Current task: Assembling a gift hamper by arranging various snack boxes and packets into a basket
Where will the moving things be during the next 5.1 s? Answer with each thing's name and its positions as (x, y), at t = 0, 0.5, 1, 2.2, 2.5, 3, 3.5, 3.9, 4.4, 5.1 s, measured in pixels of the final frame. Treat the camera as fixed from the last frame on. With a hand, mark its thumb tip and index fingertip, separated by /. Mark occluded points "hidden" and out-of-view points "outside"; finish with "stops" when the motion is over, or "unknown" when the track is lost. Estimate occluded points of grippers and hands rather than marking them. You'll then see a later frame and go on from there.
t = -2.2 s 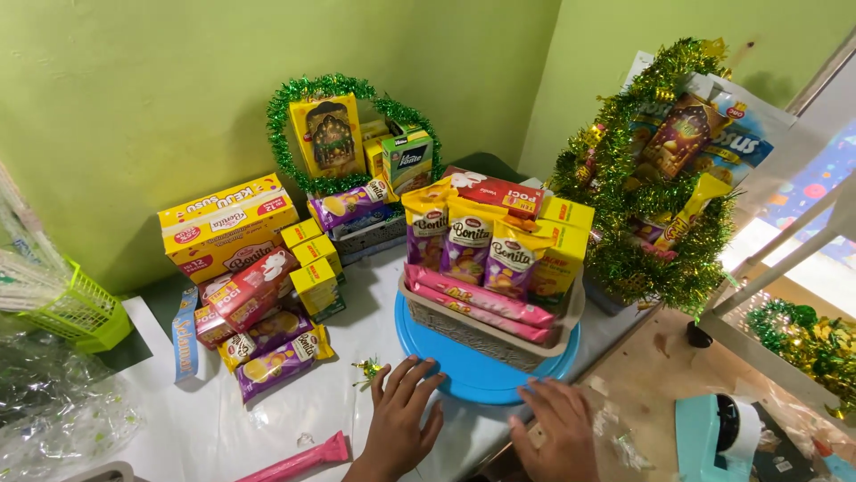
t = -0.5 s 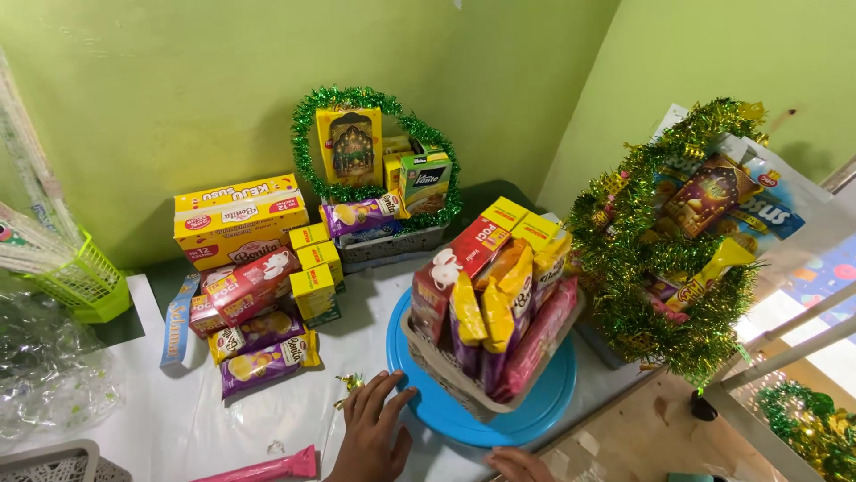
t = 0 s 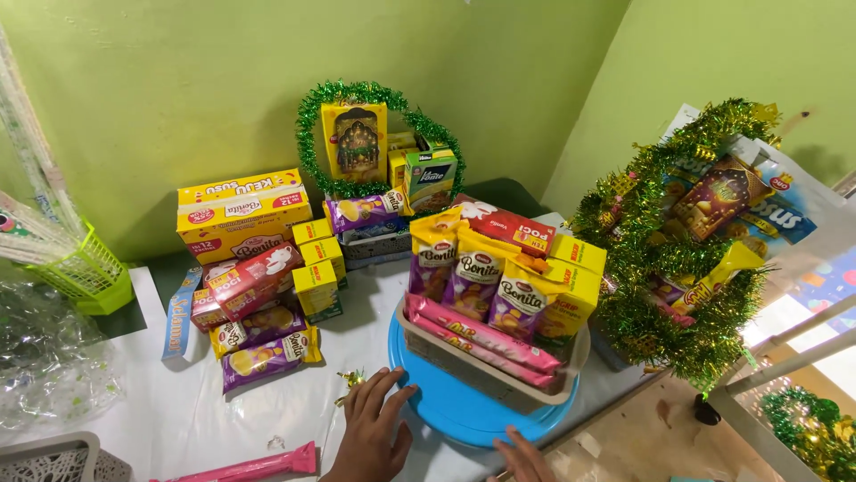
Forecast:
purple and yellow Bonita packet: (270, 360) (270, 360) (270, 360) (270, 360) (270, 360) (270, 360) (270, 360) (270, 360) (279, 357) (225, 374)
left hand: (404, 426)/(414, 390) (405, 427)/(413, 389) (405, 425)/(413, 389) (400, 424)/(410, 389) (402, 422)/(409, 387) (401, 424)/(410, 386) (382, 414)/(393, 387) (253, 390)/(249, 355) (267, 376)/(261, 341) (264, 380)/(249, 364)
right hand: (488, 477)/(498, 434) outside/(473, 445) outside/(474, 447) (526, 464)/(509, 437) (510, 452)/(518, 428) (492, 476)/(492, 438) (498, 476)/(496, 439) (506, 471)/(507, 434) (503, 468)/(506, 432) (368, 481)/(371, 424)

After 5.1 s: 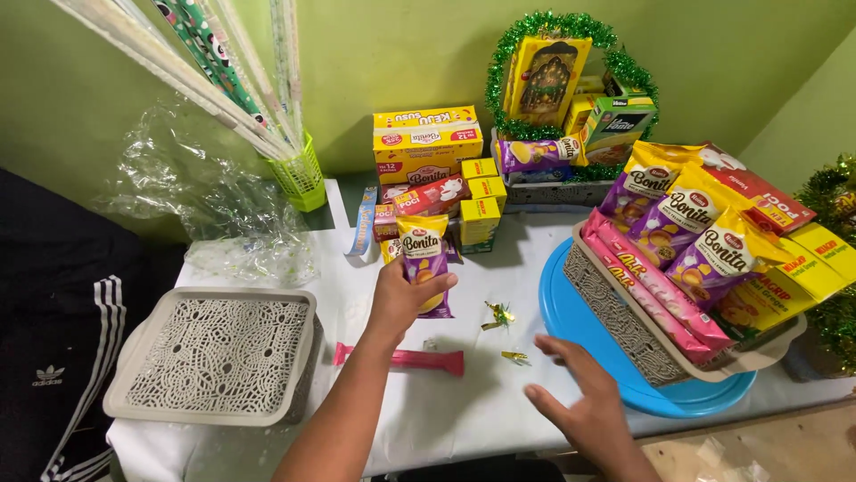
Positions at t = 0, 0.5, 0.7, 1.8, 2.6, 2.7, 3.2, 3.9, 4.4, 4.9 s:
purple and yellow Bonita packet: (425, 264) (422, 269) (428, 274) (421, 292) (407, 268) (403, 270) (408, 267) (503, 284) outside outside
left hand: (455, 277)/(438, 263) (438, 257)/(439, 240) (439, 249)/(444, 250) (435, 235)/(421, 277) (408, 233)/(412, 244) (394, 222)/(407, 240) (419, 241)/(417, 229) (527, 268)/(527, 259) (580, 389)/(594, 362) (597, 421)/(620, 383)
right hand: (528, 387)/(537, 341) (425, 320)/(431, 301) (429, 329)/(439, 311) (459, 263)/(455, 265) (449, 310)/(451, 319) (457, 302)/(458, 305) (490, 280)/(506, 303) (503, 315)/(519, 289) outside (845, 326)/outside

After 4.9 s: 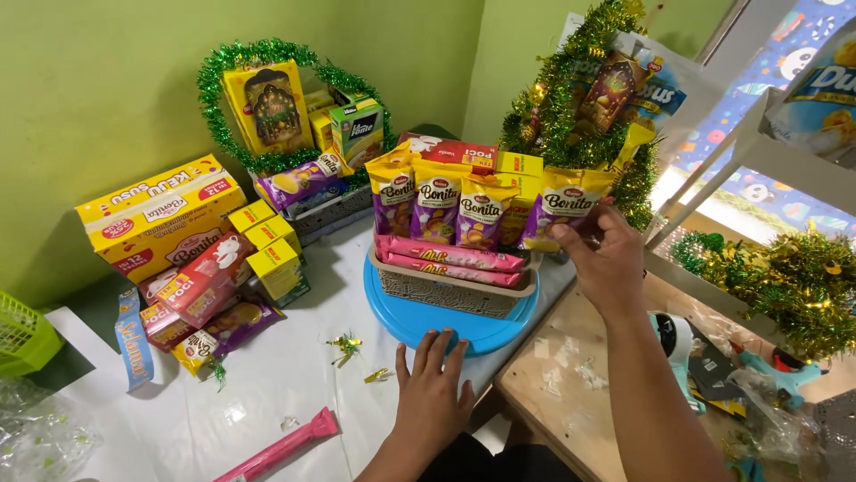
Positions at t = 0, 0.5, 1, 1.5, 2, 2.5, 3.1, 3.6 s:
purple and yellow Bonita packet: (562, 212) (547, 213) (529, 221) (531, 220) (527, 224) (525, 220) (526, 221) (530, 204)
left hand: (465, 385)/(464, 344) (467, 383)/(465, 344) (468, 384)/(466, 345) (467, 384)/(466, 345) (467, 386)/(465, 345) (470, 392)/(466, 346) (467, 391)/(463, 348) (402, 366)/(406, 324)
right hand: (556, 226)/(564, 213) (542, 231)/(552, 221) (526, 243)/(541, 232) (531, 236)/(538, 236) (527, 239)/(534, 244) (529, 217)/(542, 237) (545, 244)/(555, 230) (494, 359)/(506, 319)

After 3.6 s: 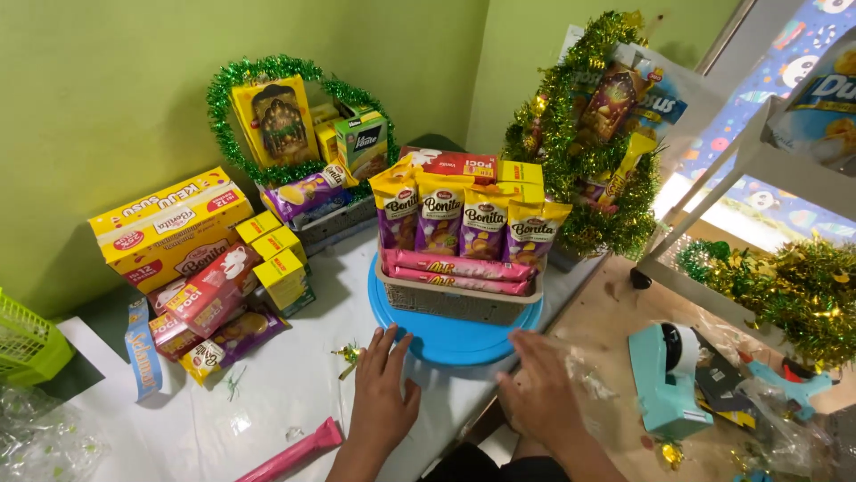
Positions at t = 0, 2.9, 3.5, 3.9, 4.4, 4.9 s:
left hand: (407, 382)/(412, 339) (400, 386)/(410, 338) (419, 400)/(444, 371) (412, 386)/(428, 355) (409, 385)/(423, 350) (409, 382)/(422, 346)
right hand: (499, 376)/(511, 335) outside (537, 334)/(538, 301) (531, 343)/(532, 311) (526, 359)/(523, 330) (510, 379)/(501, 355)

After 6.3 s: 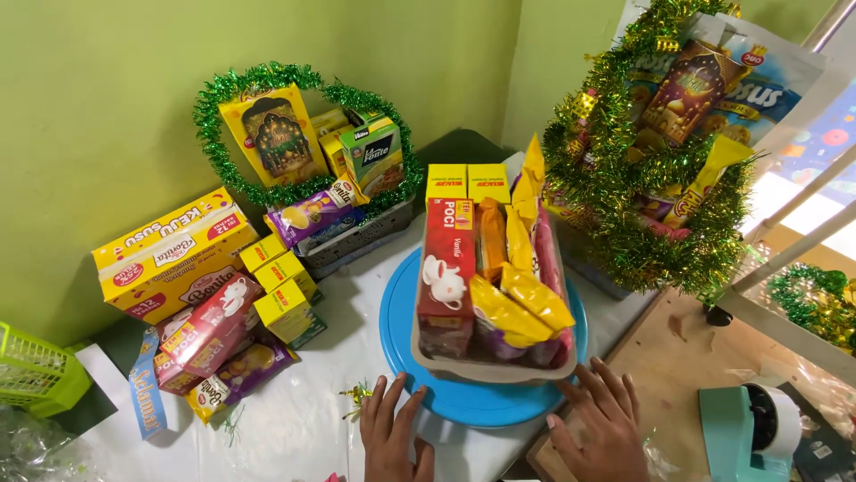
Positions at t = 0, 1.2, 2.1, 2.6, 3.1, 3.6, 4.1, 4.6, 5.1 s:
grey basket filled with snacks: (492, 284) (493, 277) (490, 283) (492, 281) (492, 281) (494, 276) (476, 291) (484, 285) (486, 289)
left hand: (418, 444)/(423, 389) (421, 444)/(426, 392) (421, 445)/(428, 394) (430, 457)/(450, 396) (428, 464)/(452, 409) (414, 448)/(423, 392) (421, 452)/(437, 399) (449, 481)/(469, 426) outside
right hand: (552, 418)/(560, 382) (560, 413)/(566, 368) (529, 445)/(526, 391) (525, 449)/(531, 378) (529, 439)/(533, 376) (552, 412)/(563, 365) (558, 409)/(569, 363) (646, 432)/(639, 408) outside

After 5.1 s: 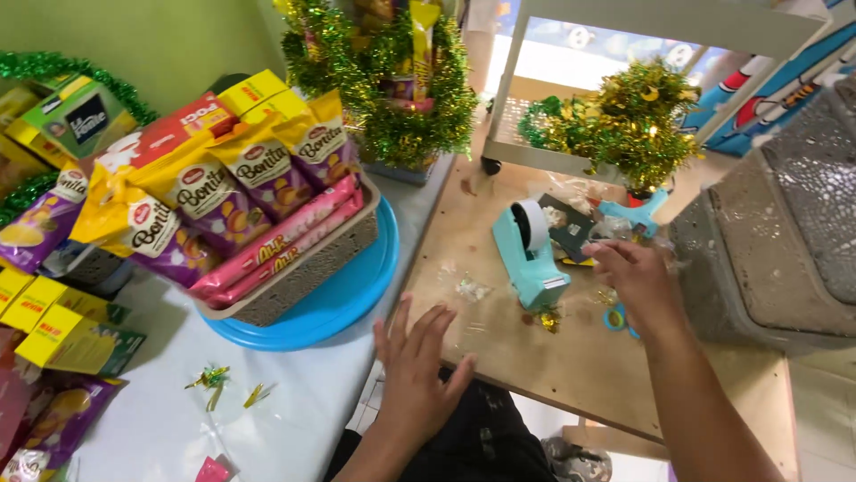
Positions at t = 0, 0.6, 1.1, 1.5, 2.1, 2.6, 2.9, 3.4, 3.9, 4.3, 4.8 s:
strip of clear tape: hidden hidden hidden (563, 287) (562, 292) (559, 293) (573, 299) (415, 303) (306, 270) (294, 216) (305, 182)
left hand: (470, 358)/(456, 316) (546, 298)/(532, 256) (545, 300)/(529, 250) (543, 300)/(549, 259) (541, 300)/(564, 275) (541, 298)/(562, 271) (528, 314)/(516, 253) (408, 305)/(370, 257) (284, 288)/(252, 220) (272, 226)/(260, 166) (300, 194)/(249, 91)
right hand: (594, 246)/(584, 248) (548, 257)/(553, 263) (553, 269)/(554, 281) (566, 289)/(575, 306) (555, 299)/(559, 313) (565, 299)/(565, 307) (597, 306)/(581, 306) (432, 311)/(419, 282) (348, 298)/(326, 222) (319, 211)/(321, 198) (319, 168)/(324, 168)

